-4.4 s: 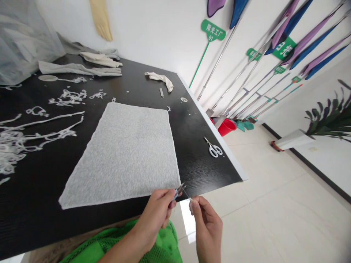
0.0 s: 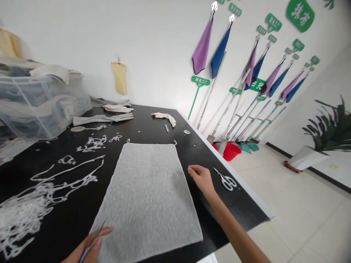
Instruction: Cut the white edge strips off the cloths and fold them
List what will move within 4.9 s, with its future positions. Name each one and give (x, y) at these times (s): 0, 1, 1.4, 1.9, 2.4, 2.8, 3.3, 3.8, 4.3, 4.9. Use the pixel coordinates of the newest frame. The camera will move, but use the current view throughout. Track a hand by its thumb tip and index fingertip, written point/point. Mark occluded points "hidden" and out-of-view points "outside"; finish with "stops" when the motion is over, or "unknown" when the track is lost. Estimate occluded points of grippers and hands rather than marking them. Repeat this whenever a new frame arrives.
small blue thread snips: hidden (154, 160) (171, 140) (174, 140) (174, 139) (175, 139) (175, 139) (168, 139) (144, 188) (100, 246)
short white edge strip: (175, 142) (179, 139) (185, 140) (184, 137) (183, 134) (183, 134) (183, 134) (186, 126) (142, 127) outside
right hand: (189, 167)/(188, 167) (179, 139)/(178, 142) (182, 139)/(182, 143) (182, 136)/(182, 139) (181, 134)/(181, 137) (181, 134)/(181, 137) (182, 133)/(181, 137) (185, 126)/(184, 129) (141, 126)/(142, 130) (10, 193)/outside

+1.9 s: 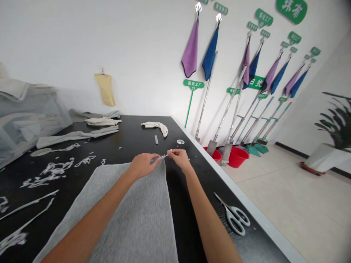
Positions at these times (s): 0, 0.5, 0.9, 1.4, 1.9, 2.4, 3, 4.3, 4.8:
gray cloth with white edging: (132, 212) (132, 212) (132, 212) (132, 212) (132, 212) (132, 212) (132, 212) (132, 212) (124, 219)
small blue thread snips: (156, 159) (156, 157) (157, 157) (158, 157) (145, 159) outside outside hidden hidden
short white edge strip: (169, 153) (166, 150) (166, 150) (167, 150) (167, 140) (84, 153) outside hidden hidden
short white edge strip: (103, 161) (103, 161) (103, 161) (103, 161) (103, 161) (103, 161) (103, 161) (102, 161) (107, 153)
left hand: (160, 158)/(160, 157) (160, 158)/(159, 155) (160, 158)/(159, 156) (160, 158)/(158, 159) (148, 161)/(148, 159) outside outside unknown
right hand: (167, 152)/(168, 156) (165, 149)/(165, 153) (164, 150)/(165, 153) (165, 149)/(166, 153) (166, 140)/(166, 144) (79, 153)/(87, 158) outside (92, 163)/(101, 162) (97, 155)/(98, 157)

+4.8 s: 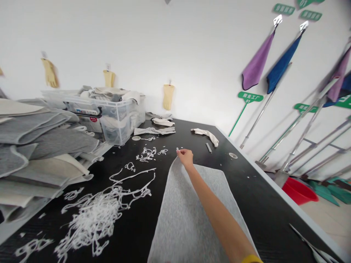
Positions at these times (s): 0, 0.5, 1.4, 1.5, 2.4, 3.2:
gray cloth with white edging: (192, 208) (200, 208) (201, 203) (200, 204) (196, 206) (197, 211)
small blue thread snips: hidden hidden (190, 155) (190, 155) (191, 154) (191, 163)
short white edge strip: (178, 150) (188, 147) (193, 145) (192, 145) (192, 145) (196, 142)
right hand: (178, 151)/(177, 153) (190, 149)/(190, 150) (197, 147)/(197, 146) (196, 147)/(196, 146) (195, 147)/(195, 146) (198, 143)/(198, 142)

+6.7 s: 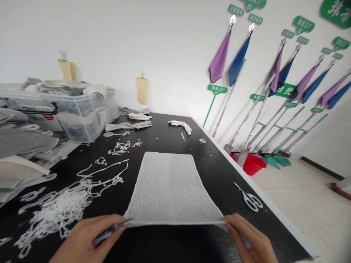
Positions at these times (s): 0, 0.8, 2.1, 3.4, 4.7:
gray cloth with white edging: (171, 190) (169, 171) (172, 175) (153, 170) (153, 171)
small blue thread snips: (111, 230) (143, 153) (145, 166) (164, 170) (136, 176)
left hand: (126, 218)/(125, 214) (146, 156)/(144, 153) (148, 165)/(147, 158) (168, 165)/(170, 165) (146, 172)/(142, 178)
right hand: (229, 221)/(222, 215) (190, 152)/(191, 153) (195, 170)/(194, 165) (174, 148)/(174, 148) (163, 160)/(164, 155)

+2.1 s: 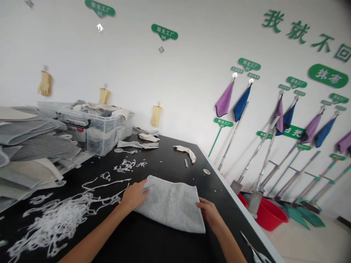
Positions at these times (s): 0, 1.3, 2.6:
gray cloth with white edging: (171, 205) (153, 194) (152, 196)
small blue thread snips: (145, 189) (164, 196) (136, 199)
left hand: (149, 188)/(149, 180) (168, 192)/(170, 192) (145, 195)/(140, 202)
right hand: (196, 203)/(195, 198) (177, 175)/(177, 174) (164, 186)/(165, 180)

